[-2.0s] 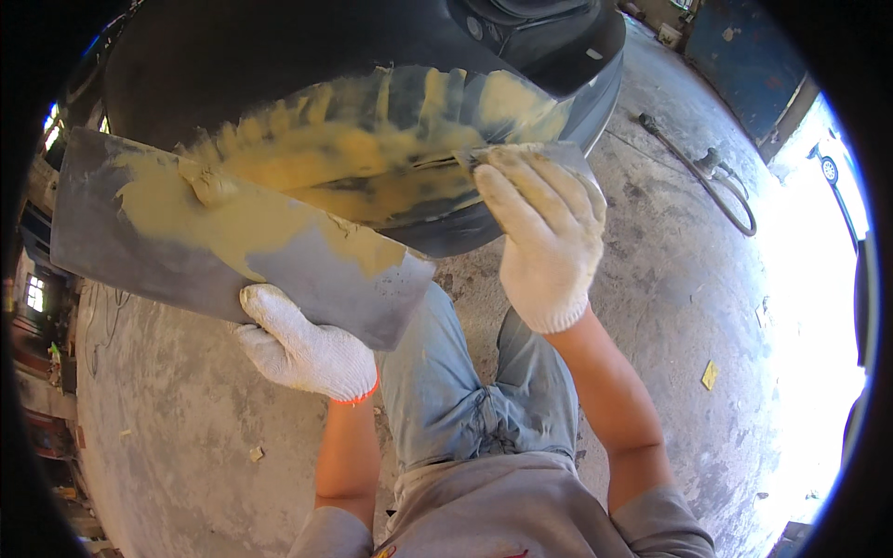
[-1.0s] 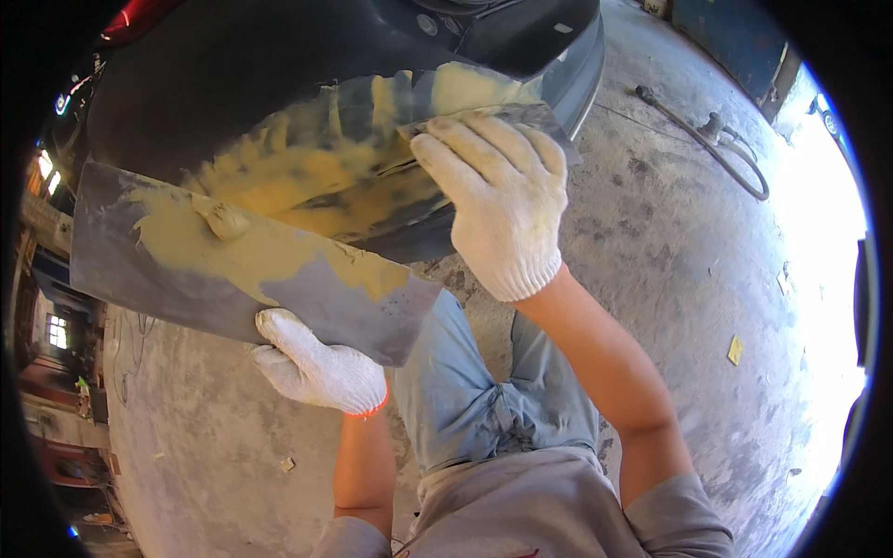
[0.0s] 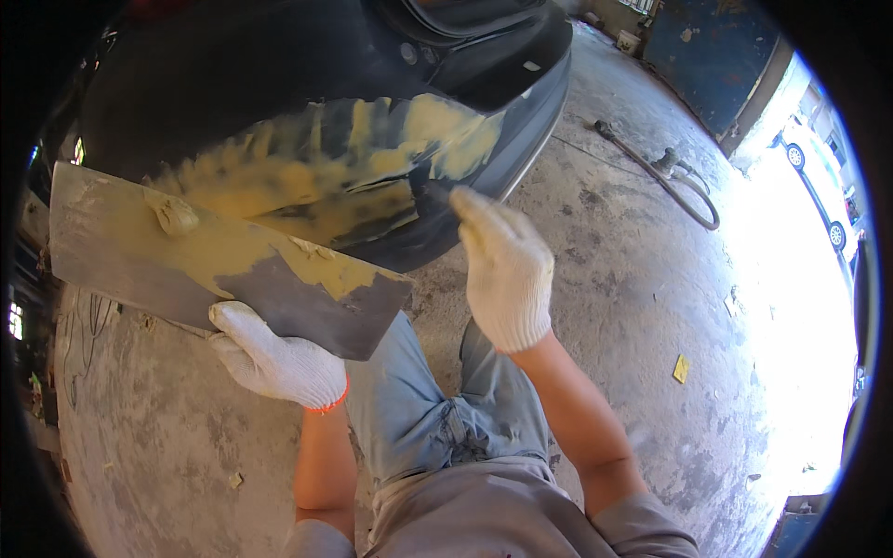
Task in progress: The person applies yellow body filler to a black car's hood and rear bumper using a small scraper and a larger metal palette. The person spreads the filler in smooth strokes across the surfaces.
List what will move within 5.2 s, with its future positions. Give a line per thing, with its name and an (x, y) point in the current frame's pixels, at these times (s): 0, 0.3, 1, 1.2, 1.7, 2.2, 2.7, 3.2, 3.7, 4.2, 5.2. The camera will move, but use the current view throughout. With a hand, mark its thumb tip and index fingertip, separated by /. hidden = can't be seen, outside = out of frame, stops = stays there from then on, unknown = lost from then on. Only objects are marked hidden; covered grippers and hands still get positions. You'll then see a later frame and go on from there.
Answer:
large rectangular metal palette: (223, 259) (200, 274) (193, 278) (191, 279) (188, 281) (83, 241) hidden hidden hidden hidden (732, 79)
small metal scraper: (453, 209) (449, 194) (444, 217) (432, 206) (402, 254) (142, 169) hidden hidden hidden (819, 426) (774, 138)
left hand: (218, 305)/(248, 306) (197, 316)/(224, 312) (191, 273)/(215, 271) (201, 259)/(217, 253) (198, 331)/(194, 324) (129, 385)/(150, 370) unknown
right hand: (462, 234)/(450, 206) (422, 217)/(409, 185) (379, 237)/(382, 187) (362, 242)/(364, 190) (400, 254)/(435, 178) (135, 152)/(173, 83) unknown

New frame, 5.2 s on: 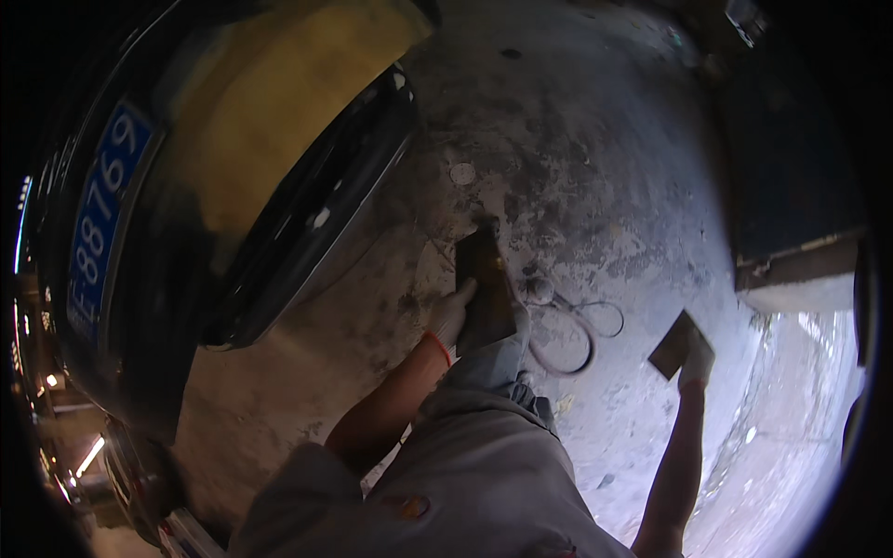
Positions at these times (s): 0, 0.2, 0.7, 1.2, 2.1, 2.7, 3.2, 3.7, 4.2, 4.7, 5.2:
large rectangular metal palette: (484, 286) (532, 197) (507, 58) outside (393, 85) (400, 142) (364, 121) stops
small metal scraper: (678, 346) (686, 213) (601, 65) outside (456, 46) (403, 70) stops
left hand: (471, 277)/(483, 281) (524, 180)/(536, 191) (499, 49)/(505, 67) outside (407, 79)/(408, 95) (418, 140)/(417, 145) (366, 128)/(354, 135) (355, 125)/(353, 126) stops
right hand: (693, 331)/(687, 329) (703, 196)/(692, 200) (606, 51)/(599, 56) outside (452, 36)/(446, 42) (409, 80)/(400, 82) (407, 88)/(397, 91) (407, 94)/(400, 94) (408, 92)/(398, 94) (406, 88)/(398, 90) (401, 87)/(392, 88)

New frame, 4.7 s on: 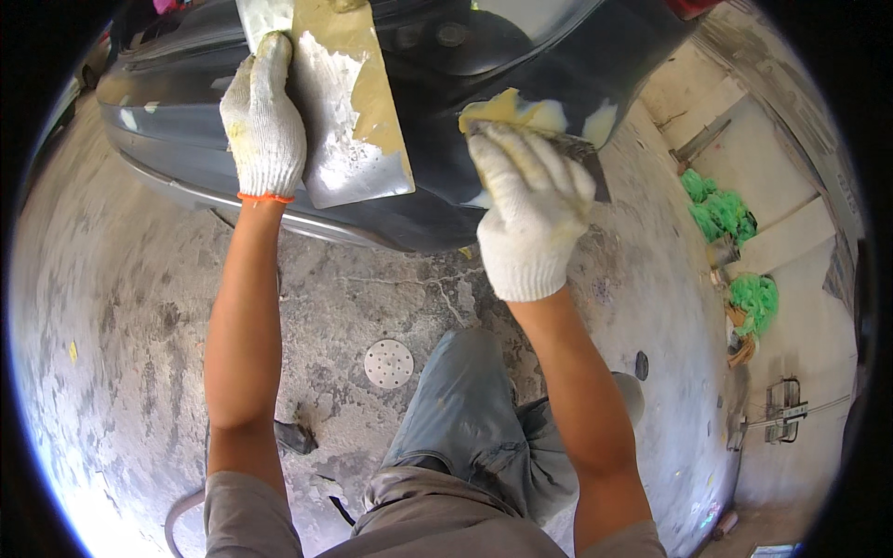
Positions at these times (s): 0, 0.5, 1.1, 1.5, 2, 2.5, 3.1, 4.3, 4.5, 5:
large rectangular metal palette: (335, 63) (325, 65) (303, 61) (293, 54) (286, 51) (283, 47) (282, 46) (278, 53) stops
small metal scraper: (539, 153) (540, 141) (545, 156) (577, 136) (588, 152) (568, 176) (548, 148) (564, 163) (595, 167) (585, 185)
left hand: (275, 44)/(294, 55) (268, 47)/(290, 52) (257, 46)/(277, 52) (254, 45)/(275, 47) (250, 46)/(273, 45) (252, 46)/(275, 48) (249, 49)/(271, 46) (246, 52)/(266, 53) stops
right hand: (499, 172)/(480, 142) (498, 153)/(477, 116) (501, 170)/(487, 135) (565, 138)/(553, 101) (557, 148)/(554, 123) (531, 188)/(522, 161) (496, 170)/(485, 140) (510, 170)/(511, 151) (568, 165)/(551, 140) (561, 184)/(550, 161)

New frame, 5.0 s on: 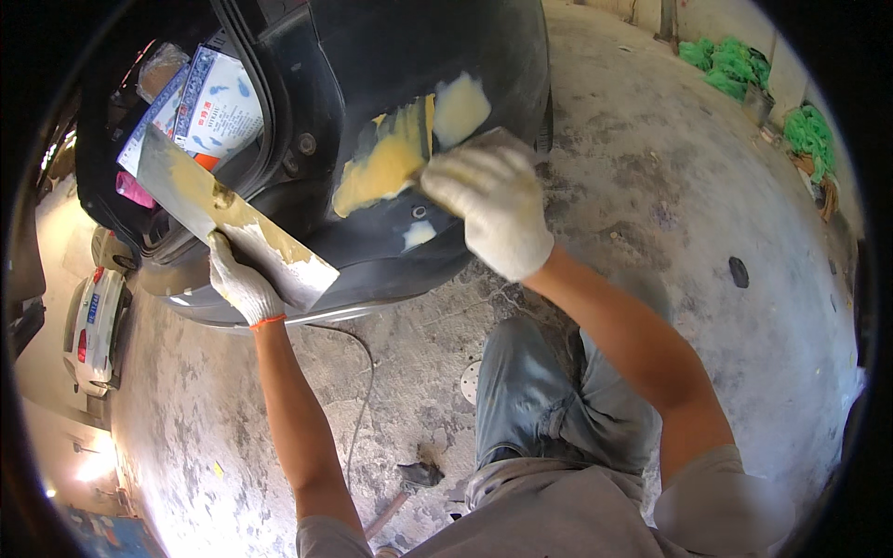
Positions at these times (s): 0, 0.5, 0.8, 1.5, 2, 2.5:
large rectangular metal palette: (230, 223) (228, 219) (255, 207) (253, 218) (242, 227) (242, 225)
small metal scraper: (477, 165) (474, 168) (487, 102) (478, 170) (477, 92) (498, 115)
left hand: (210, 237)/(228, 225) (207, 234)/(226, 222) (231, 224)/(251, 209) (229, 231)/(242, 216) (223, 240)/(233, 224) (222, 238)/(234, 222)
right hand: (457, 181)/(429, 173) (456, 189)/(429, 182) (480, 110)/(459, 97) (462, 201)/(449, 188) (456, 116)/(433, 106) (483, 140)/(469, 125)

